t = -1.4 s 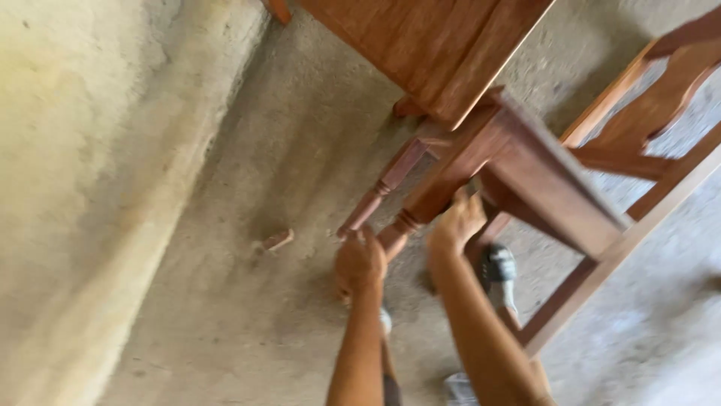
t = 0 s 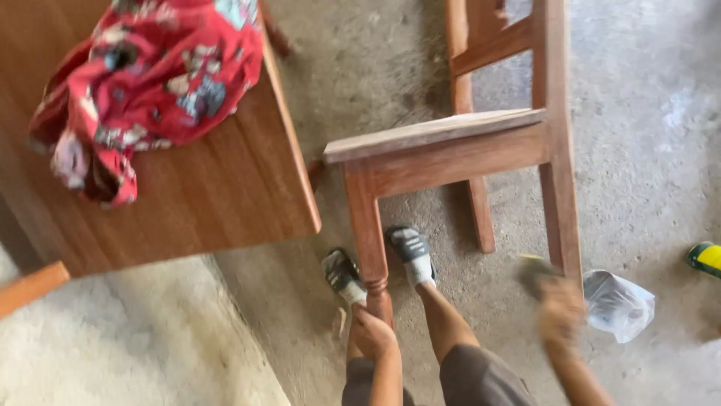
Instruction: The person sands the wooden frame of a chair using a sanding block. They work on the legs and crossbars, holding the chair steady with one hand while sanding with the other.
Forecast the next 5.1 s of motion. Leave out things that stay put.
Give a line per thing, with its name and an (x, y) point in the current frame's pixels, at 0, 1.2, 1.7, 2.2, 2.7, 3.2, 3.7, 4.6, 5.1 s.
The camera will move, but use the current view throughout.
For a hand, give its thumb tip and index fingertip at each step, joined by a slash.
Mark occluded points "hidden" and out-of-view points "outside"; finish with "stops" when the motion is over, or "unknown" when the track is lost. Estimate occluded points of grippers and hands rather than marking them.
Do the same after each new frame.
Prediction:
wooden chair with carved back: (456, 160) (497, 151) (554, 151) (553, 150) (544, 149) (549, 146) (532, 149) (526, 165) (527, 165)
dark sanding pad: (539, 276) (629, 293) (484, 221) (484, 223) (486, 225) (496, 227) (463, 244) (456, 207) (457, 207)
left hand: (357, 308)/(364, 309) (445, 307)/(443, 304) (487, 148)/(460, 140) (495, 140)/(458, 138) (492, 140)/(455, 144) (497, 139)/(457, 144) (475, 140)/(453, 137) (477, 161)/(478, 144) (474, 163)/(473, 147)
right hand: (547, 283)/(538, 285) (636, 291)/(632, 288) (489, 218)/(488, 204) (483, 212)/(485, 204) (478, 212)/(486, 203) (479, 222)/(496, 206) (445, 247)/(453, 229) (423, 218)/(420, 198) (427, 219)/(423, 197)

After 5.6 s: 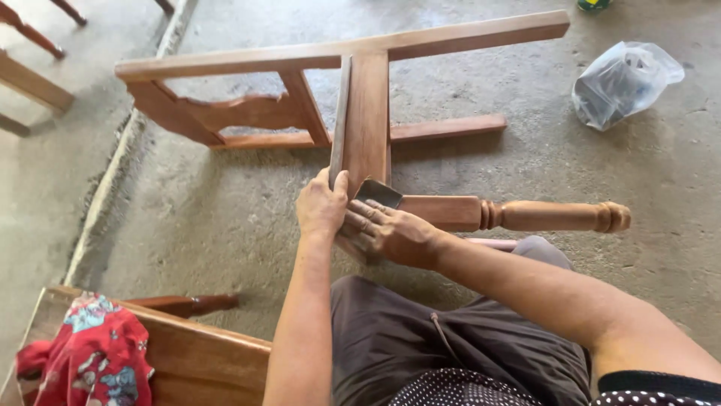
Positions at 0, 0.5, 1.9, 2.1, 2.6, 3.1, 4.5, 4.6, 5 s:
dark sanding pad: (376, 197) (380, 198) (367, 218) (366, 200) (395, 201) (395, 190) (428, 198) (414, 195) (431, 195)
left hand: (343, 172)/(334, 167) (340, 168)/(335, 171) (311, 171)/(321, 176) (309, 172)/(319, 174) (331, 164)/(322, 156) (343, 175)/(328, 158) (343, 175)/(327, 160) (344, 174)/(329, 162) (342, 170)/(334, 161)
right hand: (373, 237)/(341, 234) (376, 232)/(346, 228) (335, 216)/(346, 192) (333, 209)/(344, 182) (374, 215)/(364, 194) (386, 219)/(368, 197) (421, 218)/(408, 201) (399, 217)/(385, 199) (421, 222)/(405, 206)

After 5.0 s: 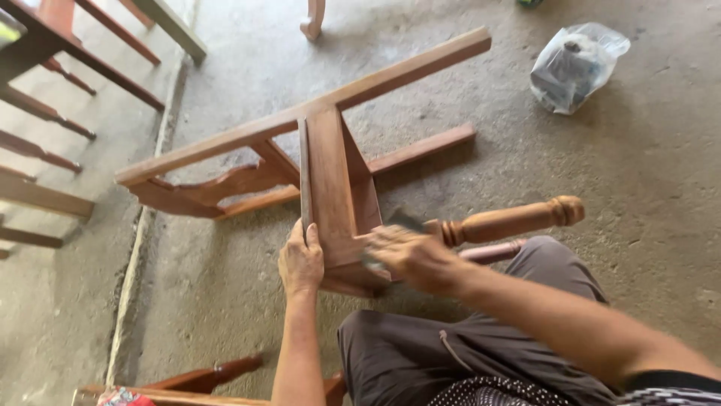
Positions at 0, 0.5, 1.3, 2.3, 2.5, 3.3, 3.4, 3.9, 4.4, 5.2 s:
wooden chair with carved back: (329, 177) (332, 184) (329, 185) (330, 187) (329, 186) (327, 193) stops
dark sanding pad: (394, 231) (513, 216) (477, 228) (465, 218) (484, 226) (530, 200) (472, 207) (450, 217) (452, 219) (477, 236)
left hand: (311, 227)/(305, 219) (314, 229)/(308, 222) (315, 225)/(309, 220) (316, 230)/(304, 224) (316, 229)/(303, 221) (315, 230)/(303, 226) (314, 230)/(303, 227) (314, 230)/(299, 223) (314, 231)/(289, 220) (315, 230)/(290, 220)
right hand: (391, 259)/(373, 247) (494, 236)/(480, 226) (446, 231)/(443, 215) (438, 227)/(435, 213) (468, 240)/(459, 231) (519, 207)/(520, 197) (472, 211)/(472, 202) (457, 217)/(461, 223) (461, 224)/(461, 223) (466, 251)/(459, 239)

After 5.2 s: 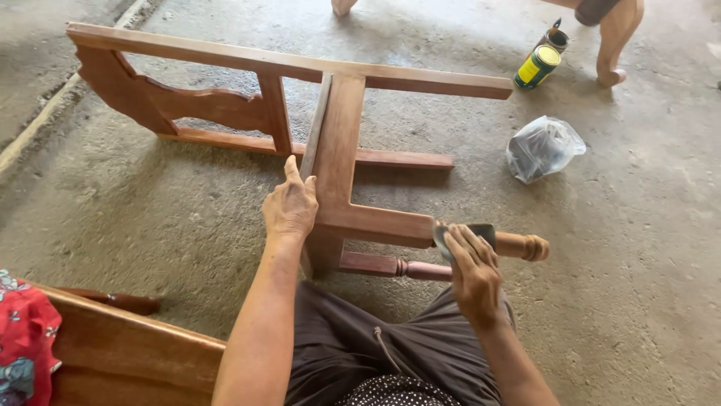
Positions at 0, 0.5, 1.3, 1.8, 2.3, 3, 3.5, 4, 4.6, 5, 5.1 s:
wooden chair with carved back: (338, 144) (343, 147) (342, 151) hidden hidden (341, 144) (338, 131) stops
dark sanding pad: (469, 237) (454, 223) (541, 233) (552, 237) (542, 233) (442, 220) (464, 211) (463, 200) (461, 208) (457, 205) (475, 204)
left hand: (313, 178)/(288, 157) (314, 179)/(294, 158) (314, 181)/(306, 163) unknown
right hand: (454, 247)/(451, 235) (440, 226)/(439, 222) (526, 235)/(518, 233) (528, 235)/(520, 239) (526, 239)/(523, 228) (459, 225)/(447, 220) (447, 211)/(440, 202) (447, 206)/(444, 197) (442, 211)/(441, 205) (442, 208)/(435, 206) (468, 211)/(460, 198)

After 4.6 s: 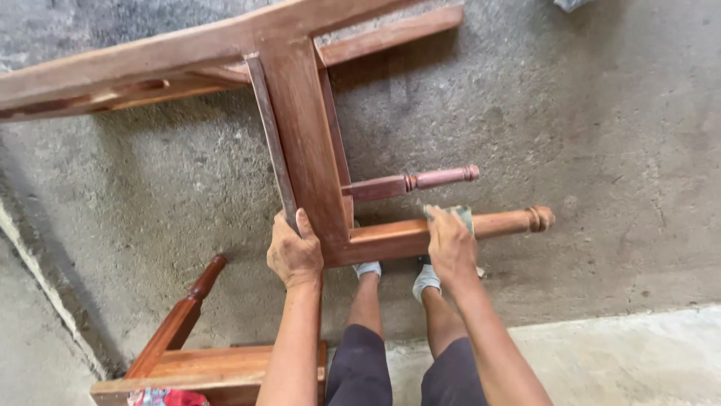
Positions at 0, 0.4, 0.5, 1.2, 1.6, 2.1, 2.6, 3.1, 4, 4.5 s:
dark sanding pad: (456, 218) (452, 220) (468, 244) (429, 215) (453, 232) (447, 227) (447, 226) (447, 237) (439, 242) (442, 236)
right hand: (437, 228)/(436, 212) (437, 232)/(429, 220) (461, 254)/(453, 234) (426, 219)/(429, 221) (452, 221)/(464, 215) (441, 217)/(459, 218) (441, 214)/(456, 215) (438, 217)/(455, 216) (435, 226)/(450, 232) (433, 216)/(451, 217)

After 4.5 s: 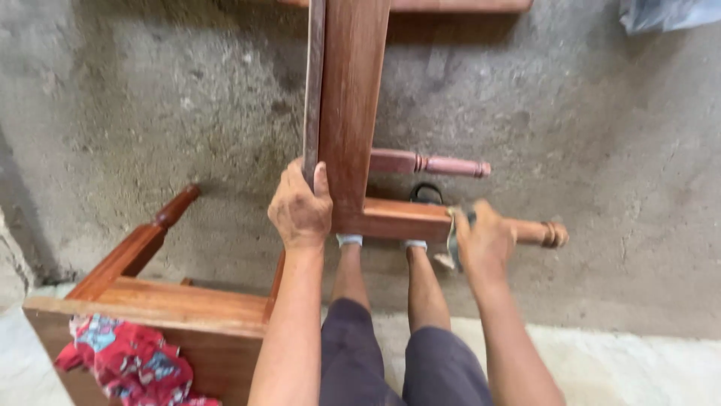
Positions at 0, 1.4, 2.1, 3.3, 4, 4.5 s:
dark sanding pad: (457, 235) (470, 224) (474, 231) (451, 210) (465, 217) (518, 240)
right hand: (454, 212)/(472, 218) (468, 218)/(480, 218) (471, 217)/(484, 217) (466, 212)/(467, 214) (466, 219)/(466, 217) (523, 249)/(523, 234)

